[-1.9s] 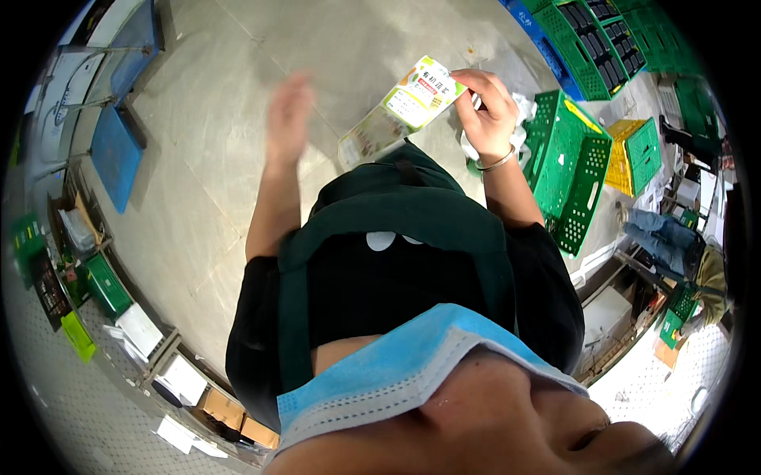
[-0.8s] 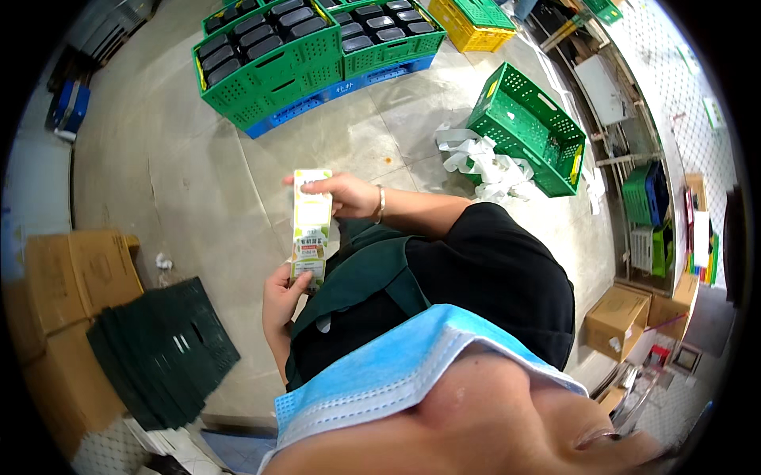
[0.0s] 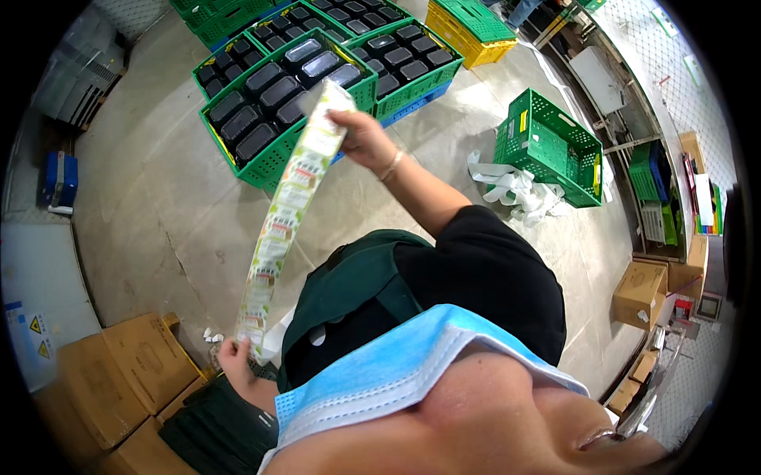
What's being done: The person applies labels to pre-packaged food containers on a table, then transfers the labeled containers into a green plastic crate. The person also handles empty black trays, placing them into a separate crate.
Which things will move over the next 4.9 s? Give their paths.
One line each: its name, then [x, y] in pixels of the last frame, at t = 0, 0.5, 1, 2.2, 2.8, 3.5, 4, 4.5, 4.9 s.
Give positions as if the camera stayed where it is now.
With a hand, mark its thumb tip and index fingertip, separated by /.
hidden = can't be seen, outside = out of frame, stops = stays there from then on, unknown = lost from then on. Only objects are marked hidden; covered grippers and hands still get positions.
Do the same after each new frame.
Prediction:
long strip of printed labels: [283, 220] [300, 223] [297, 221] [250, 258] [188, 284] [153, 180] [126, 158] [98, 140] [71, 162]
left hand: [247, 339]/[247, 341] [210, 304]/[209, 307] [225, 322]/[226, 324] [190, 363]/[190, 363] [187, 287]/[194, 284] [159, 267]/[155, 266] [125, 267]/[130, 271] [80, 237]/[81, 243] [62, 213]/[63, 215]
right hand: [333, 114]/[321, 116] [423, 122]/[415, 119] [380, 119]/[379, 115] [273, 176]/[275, 176] [220, 290]/[221, 287] [181, 76]/[180, 80] [157, 50]/[157, 52] [126, 72]/[128, 71] [73, 137]/[75, 138]

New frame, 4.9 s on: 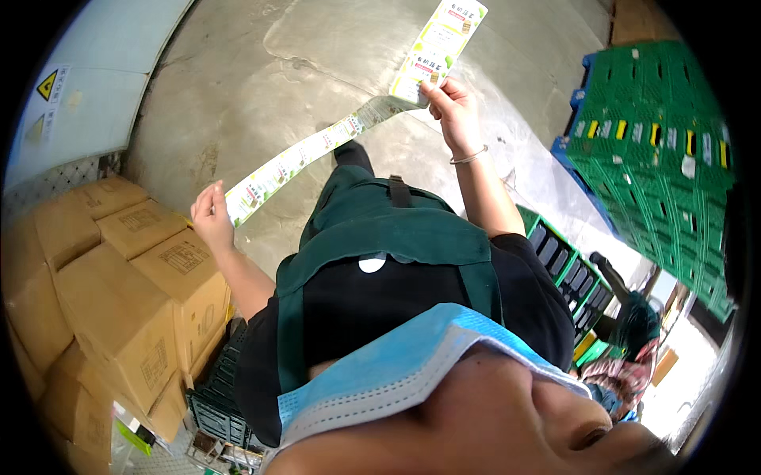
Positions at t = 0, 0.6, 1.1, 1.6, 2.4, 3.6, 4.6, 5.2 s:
long strip of printed labels: [351, 126] outside outside outside hidden outside [159, 2] [178, 2]
left hand: [217, 189]/[217, 184] outside outside outside unknown
right hand: [427, 85]/[424, 88] outside outside unknown

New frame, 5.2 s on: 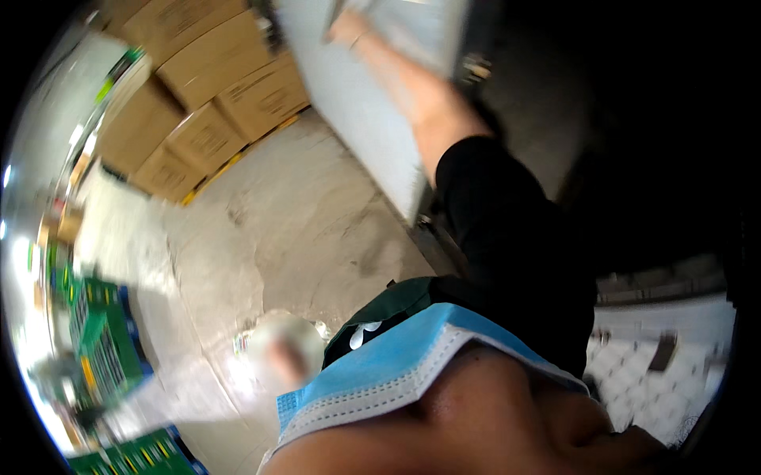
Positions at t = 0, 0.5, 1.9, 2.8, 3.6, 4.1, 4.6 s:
long strip of printed labels: [285, 338] [375, 211] [439, 250] [538, 142] [601, 101] [636, 116] [658, 119]
sliding cold-room door with metal handle: [375, 95] [378, 79] stops
left hand: [282, 337]/[280, 335] [374, 235]/[380, 223] [438, 295]/[430, 287] [544, 153]/[539, 163] [596, 105]/[592, 107] [634, 117]/[629, 120] [653, 115]/[648, 118]
right hand: [333, 33]/[336, 31] [565, 312]/[566, 318] [445, 289]/[450, 283] [551, 158]/[546, 161] [599, 107]/[597, 112] [635, 121]/[632, 124] [655, 120]/[653, 123]

